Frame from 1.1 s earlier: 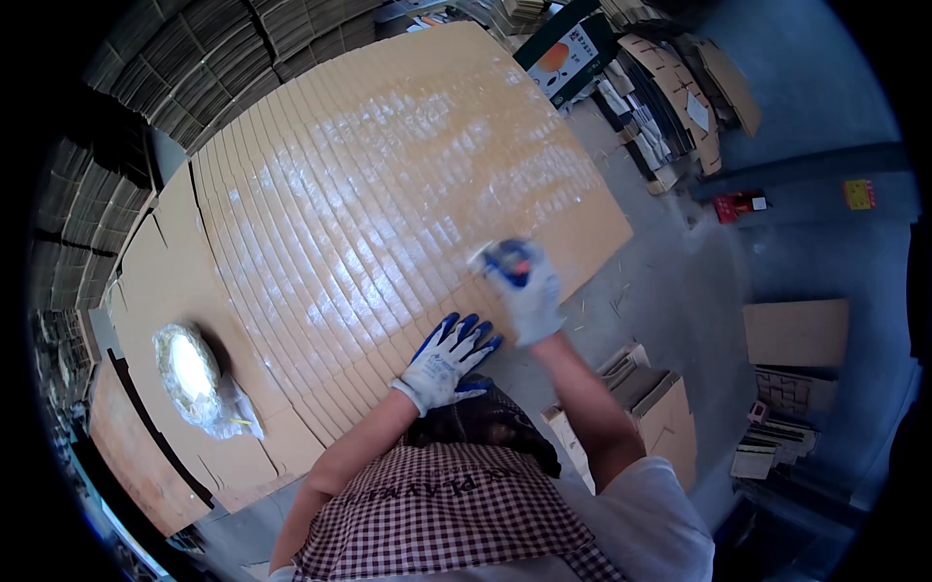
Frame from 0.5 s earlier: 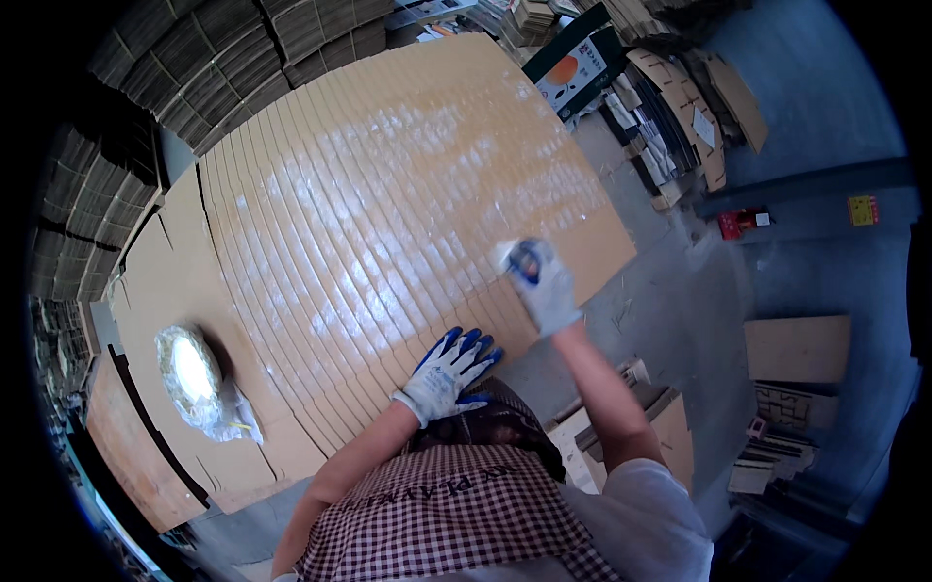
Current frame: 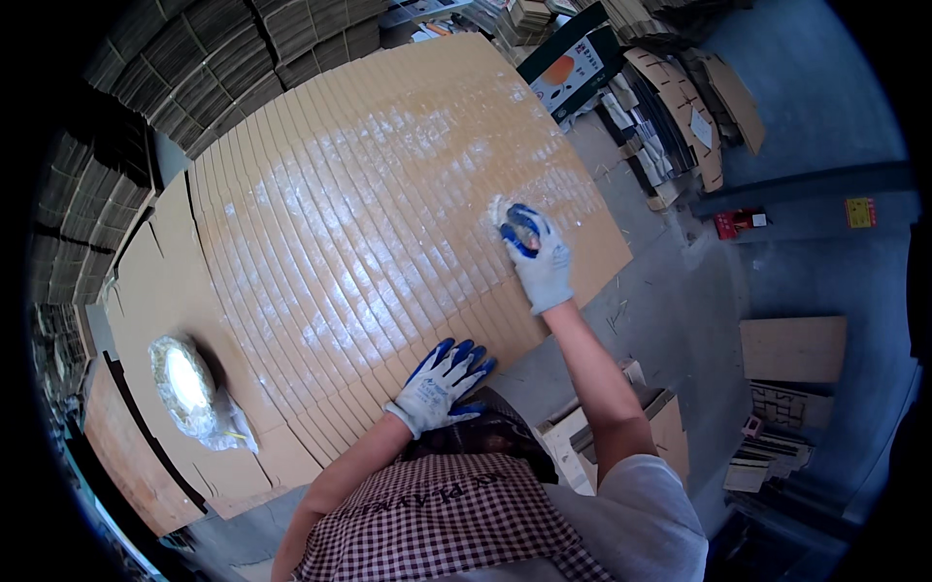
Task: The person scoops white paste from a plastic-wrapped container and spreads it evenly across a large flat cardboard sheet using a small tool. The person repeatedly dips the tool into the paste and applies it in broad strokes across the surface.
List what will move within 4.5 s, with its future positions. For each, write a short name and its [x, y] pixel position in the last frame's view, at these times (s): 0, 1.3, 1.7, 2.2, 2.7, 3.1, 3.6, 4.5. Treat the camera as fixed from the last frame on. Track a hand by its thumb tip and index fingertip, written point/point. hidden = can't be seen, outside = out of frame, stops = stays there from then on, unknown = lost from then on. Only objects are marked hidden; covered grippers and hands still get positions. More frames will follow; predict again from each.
small paste brush: [514, 224] [498, 238] [495, 258] [511, 245] [590, 235] [583, 240] [587, 214] [488, 182]
right hand: [508, 237]/[520, 210] [506, 279]/[492, 253] [507, 283]/[495, 254] [525, 280]/[514, 254] [600, 259]/[587, 238] [597, 257]/[587, 240] [584, 243]/[574, 221] [516, 194]/[498, 177]

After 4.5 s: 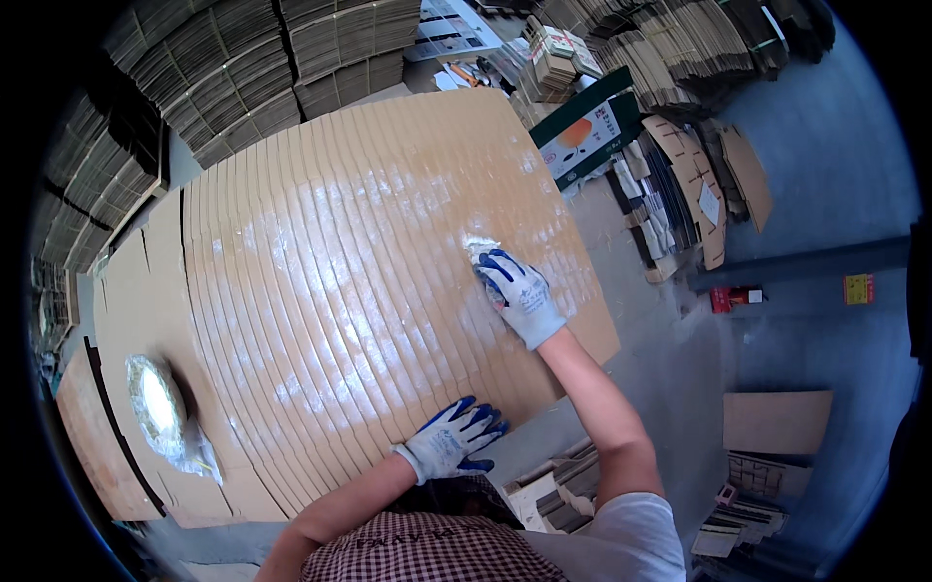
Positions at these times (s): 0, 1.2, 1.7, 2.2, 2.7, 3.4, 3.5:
small paste brush: [486, 258] [303, 204] [289, 189] [348, 216] [351, 215] [351, 205] [344, 227]
left hand: [490, 468]/[503, 427] [464, 488]/[465, 444] [263, 464]/[241, 428] stops
right hand: [513, 274]/[498, 254] [303, 220]/[312, 197] [282, 207]/[284, 188] [340, 225]/[346, 197] [356, 234]/[344, 209] stops

